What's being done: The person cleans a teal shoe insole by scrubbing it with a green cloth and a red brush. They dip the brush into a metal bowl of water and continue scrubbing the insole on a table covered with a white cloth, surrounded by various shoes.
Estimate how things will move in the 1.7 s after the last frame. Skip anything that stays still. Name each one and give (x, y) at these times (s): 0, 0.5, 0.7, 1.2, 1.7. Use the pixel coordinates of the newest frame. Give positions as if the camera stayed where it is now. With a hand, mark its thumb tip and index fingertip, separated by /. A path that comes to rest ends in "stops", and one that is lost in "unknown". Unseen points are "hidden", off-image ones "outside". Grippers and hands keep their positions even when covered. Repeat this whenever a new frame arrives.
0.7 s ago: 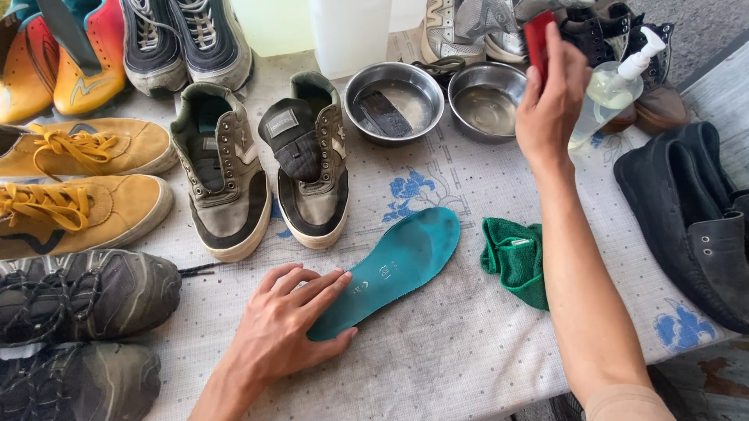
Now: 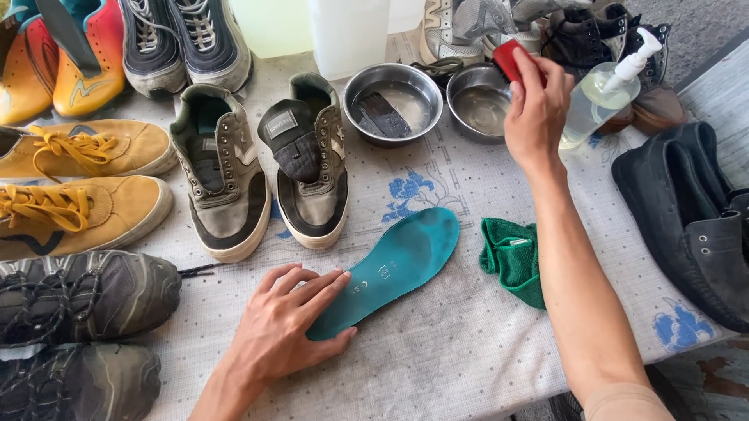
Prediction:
red scrubbing brush: (513, 62) (518, 60) (513, 58) (515, 56) (601, 26)
right hand: (520, 83)/(519, 51) (524, 79)/(522, 47) (524, 78)/(523, 46) (513, 81)/(518, 47) (563, 46)/(603, 0)

